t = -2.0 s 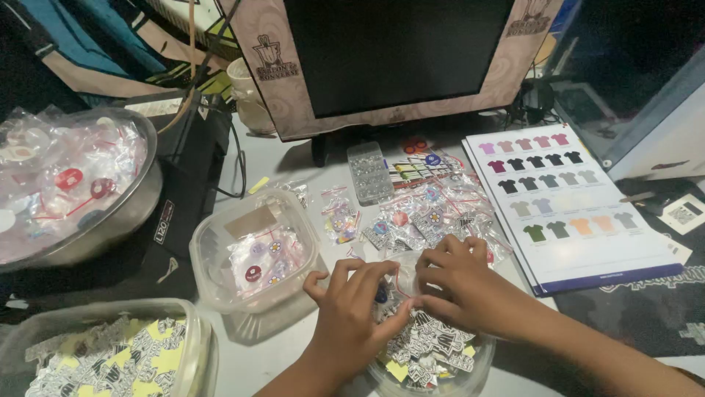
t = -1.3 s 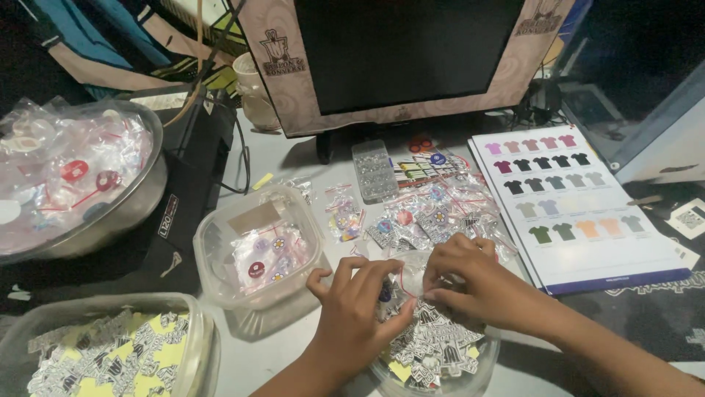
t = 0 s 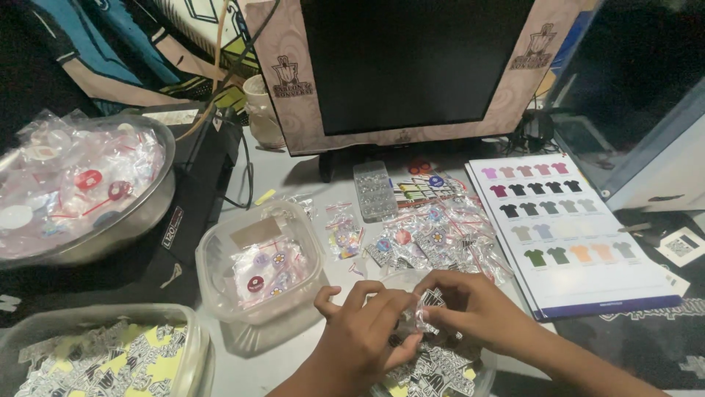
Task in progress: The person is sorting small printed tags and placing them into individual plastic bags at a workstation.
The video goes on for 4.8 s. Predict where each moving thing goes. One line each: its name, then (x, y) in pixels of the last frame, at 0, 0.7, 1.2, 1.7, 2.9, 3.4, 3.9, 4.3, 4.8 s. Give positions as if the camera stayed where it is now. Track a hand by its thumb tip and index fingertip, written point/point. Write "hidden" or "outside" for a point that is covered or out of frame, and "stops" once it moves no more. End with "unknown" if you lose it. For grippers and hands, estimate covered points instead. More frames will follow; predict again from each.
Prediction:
small zip bag with blue round badge: (405, 320) (404, 324) (410, 327) (408, 322) (404, 299) (407, 300) (413, 303) stops
left hand: (415, 331)/(410, 302) (421, 330)/(406, 299) (423, 331)/(409, 312) (423, 331)/(406, 303) (388, 302)/(392, 286) (393, 301)/(394, 286) (397, 304)/(396, 284) (399, 306)/(398, 284) (399, 303)/(401, 291)
right hand: (419, 313)/(416, 306) (416, 309)/(417, 313) (422, 322)/(433, 321) (418, 314)/(419, 314) (431, 289)/(423, 295) (425, 297)/(424, 303) (427, 299)/(419, 302) (421, 311)/(426, 318) (425, 297)/(418, 307)

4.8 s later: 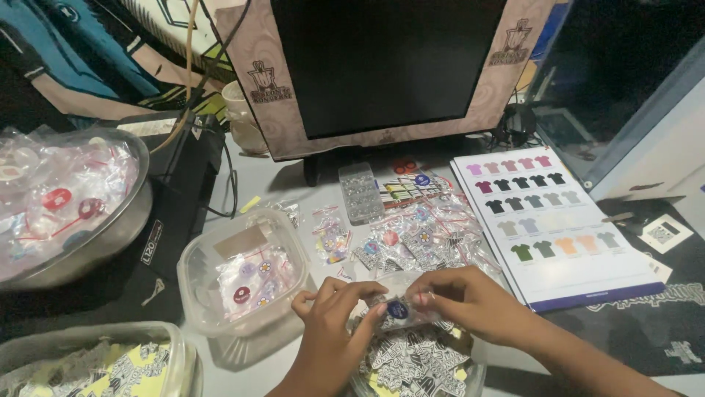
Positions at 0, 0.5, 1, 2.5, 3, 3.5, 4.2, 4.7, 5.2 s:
small zip bag with blue round badge: (400, 309) (397, 314) (398, 327) (375, 326) (374, 323) (375, 323) (389, 322) (390, 320) (398, 319)
black-and-white printed tag: hidden hidden hidden hidden (418, 301) (409, 290) (408, 317) stops
left hand: (386, 308)/(388, 296) (411, 340)/(393, 293) (416, 342)/(401, 308) (391, 331)/(382, 300) (391, 332)/(385, 298) (395, 330)/(384, 294) (391, 323)/(388, 296) (394, 323)/(387, 290) (392, 326)/(395, 298)
right hand: (411, 300)/(405, 310) (405, 311)/(402, 293) (406, 321)/(412, 312) (403, 332)/(410, 332) (416, 296)/(421, 306) (420, 287)/(418, 277) (410, 309)/(410, 312) stops

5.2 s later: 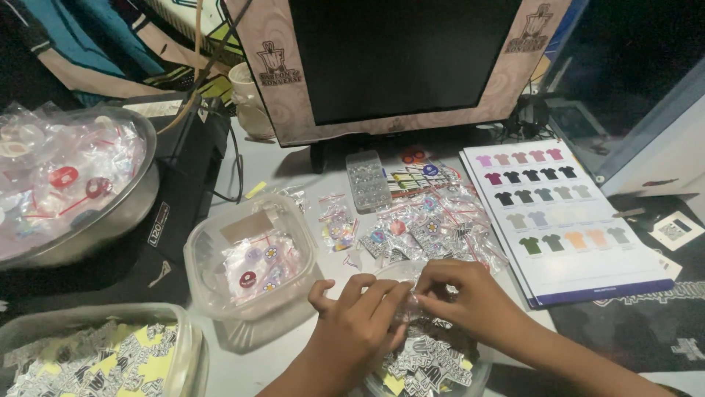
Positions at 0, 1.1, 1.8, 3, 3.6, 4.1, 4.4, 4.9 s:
left hand: (399, 316)/(403, 288) (419, 332)/(402, 272) (402, 304)/(399, 300) (390, 299)/(397, 272) (389, 297)/(395, 275) (387, 297)/(390, 279) (393, 303)/(390, 284) (394, 301)/(389, 294)
right hand: (416, 298)/(422, 303) (407, 296)/(409, 293) (408, 298)/(415, 299) (414, 294)/(437, 299) (417, 291)/(438, 298) (418, 289)/(418, 294) (417, 294)/(415, 296) (416, 301)/(413, 302)

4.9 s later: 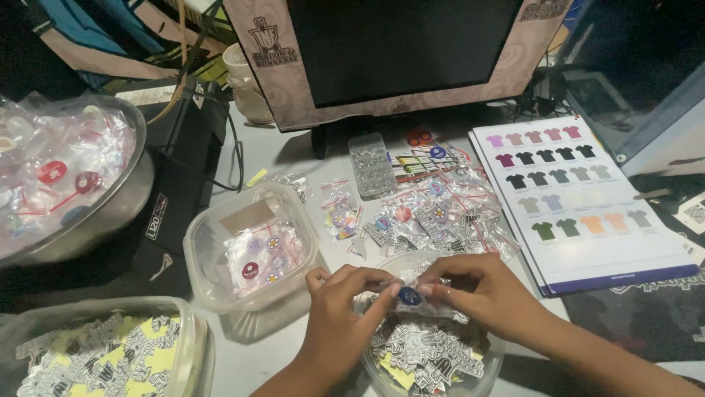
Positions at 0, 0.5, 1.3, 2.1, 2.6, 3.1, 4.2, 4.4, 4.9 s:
small zip bag with blue round badge: (411, 297) (411, 289) (448, 206) (429, 240) stops
small zip bag with flower badge: hidden hidden hidden hidden (274, 245) (283, 244) (432, 248) (416, 254) (410, 287)
left hand: (398, 293)/(393, 286) (394, 283)/(390, 283) (394, 295)/(385, 270) (248, 324)/(250, 314) (268, 274)/(265, 259) (276, 264)/(274, 255) (418, 262)/(421, 259) (386, 274)/(395, 254) (425, 303)/(412, 259)
right hand: (421, 292)/(418, 293) (430, 281)/(418, 279) (485, 196)/(468, 198) (464, 217)/(462, 200) (456, 219)/(453, 213) (454, 223)/(451, 215) (458, 232)/(446, 215) (443, 250)/(434, 223) (430, 278)/(434, 270)

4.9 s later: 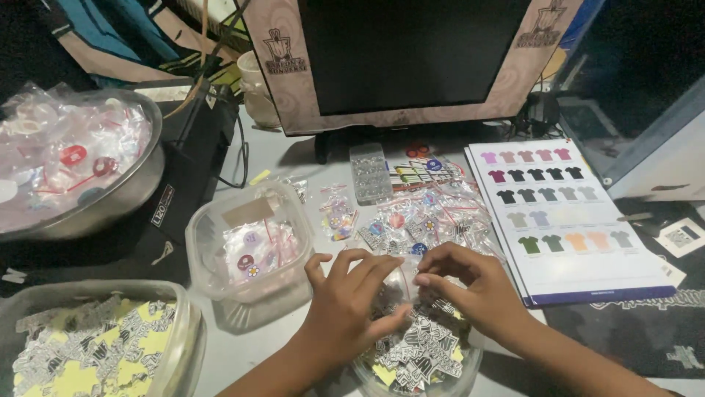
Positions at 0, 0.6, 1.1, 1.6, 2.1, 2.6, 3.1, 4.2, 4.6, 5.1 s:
small zip bag with flower badge: (397, 289) (382, 291) (381, 290) (389, 295) (392, 292) (399, 296) (404, 298) (401, 298) (398, 295) (389, 294)
black-and-white printed tag: hidden hidden (420, 281) (409, 285) (408, 288) (410, 294) hidden hidden hidden hidden
left hand: (409, 305)/(400, 262) (399, 299)/(391, 265) (399, 298)/(390, 265) (404, 306)/(399, 269) (404, 300)/(397, 266) (408, 301)/(401, 273) (414, 308)/(407, 280) (414, 313)/(401, 271) (410, 307)/(397, 271) (403, 303)/(394, 262)
right hand: (416, 282)/(421, 275) (412, 316)/(415, 288) (424, 279)/(416, 280) (415, 292)/(410, 266) (418, 292)/(418, 278) (416, 290)/(416, 279) (413, 291)/(420, 295) (415, 290)/(409, 294) (423, 275)/(414, 271) (414, 319)/(421, 304)

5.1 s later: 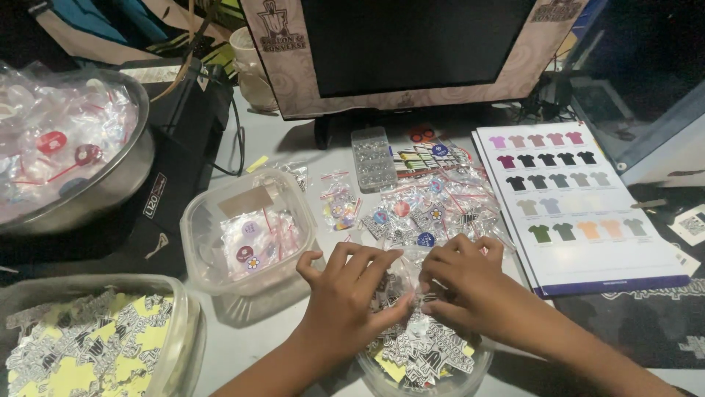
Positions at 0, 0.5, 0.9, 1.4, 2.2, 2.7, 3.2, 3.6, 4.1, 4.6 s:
small zip bag with flower badge: (394, 287) (393, 285) (402, 287) (410, 297) (412, 296) (412, 295) (411, 293) (417, 295) (415, 297) (388, 287)
black-and-white printed tag: (425, 298) (425, 276) (432, 280) (428, 278) (429, 280) (422, 280) hidden hidden hidden hidden
left hand: (410, 296)/(400, 254) (410, 292)/(398, 255) (413, 295)/(405, 261) (419, 304)/(417, 265) (425, 305)/(413, 264) (425, 301)/(408, 270) (428, 305)/(412, 268) (431, 307)/(421, 271) (431, 309)/(421, 267) (407, 289)/(392, 250)
right hand: (419, 310)/(427, 295) (432, 267)/(436, 276) (423, 281)/(424, 276) (422, 283)/(416, 275) (422, 283)/(431, 281) (414, 288)/(418, 289) (418, 283)/(409, 283) (416, 300)/(435, 293) (418, 293)/(419, 291) (406, 331)/(408, 290)

